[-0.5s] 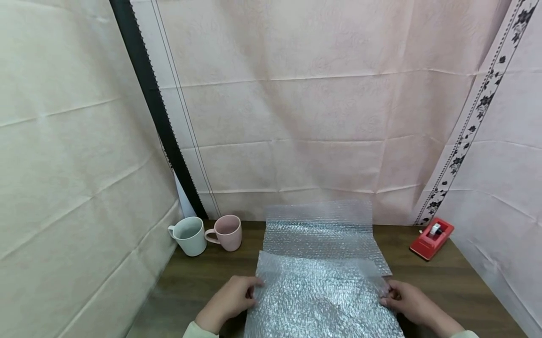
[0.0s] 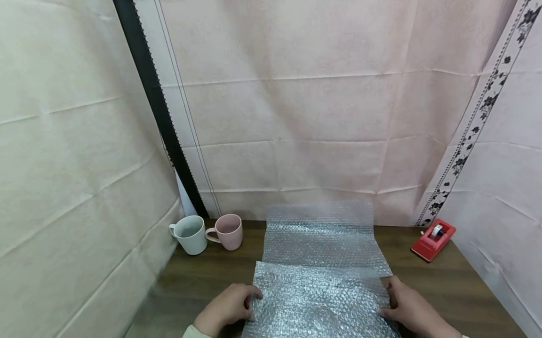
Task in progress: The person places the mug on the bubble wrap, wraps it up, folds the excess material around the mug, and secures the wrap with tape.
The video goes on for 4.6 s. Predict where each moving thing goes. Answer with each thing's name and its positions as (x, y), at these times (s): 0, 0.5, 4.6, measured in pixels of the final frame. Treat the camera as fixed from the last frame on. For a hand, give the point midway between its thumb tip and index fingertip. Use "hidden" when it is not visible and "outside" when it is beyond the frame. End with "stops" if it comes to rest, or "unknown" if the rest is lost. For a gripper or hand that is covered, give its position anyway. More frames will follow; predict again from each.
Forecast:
bubble wrap sheet: (320, 304) (316, 305) (308, 301)
left hand: (255, 309) (255, 313) (238, 229)
right hand: (379, 302) (367, 308) (358, 322)

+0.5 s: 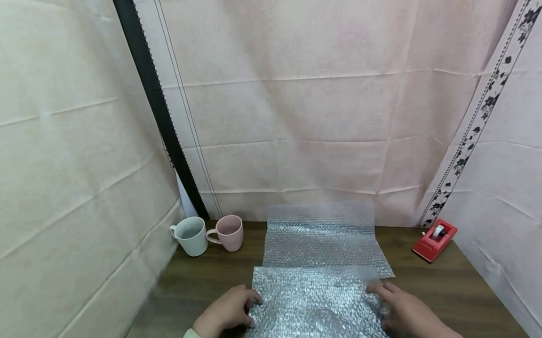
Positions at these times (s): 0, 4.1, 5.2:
pink mug: (230, 233) (235, 234) (296, 269)
left hand: (256, 315) (238, 230) (297, 268)
right hand: (369, 310) (360, 324) (359, 325)

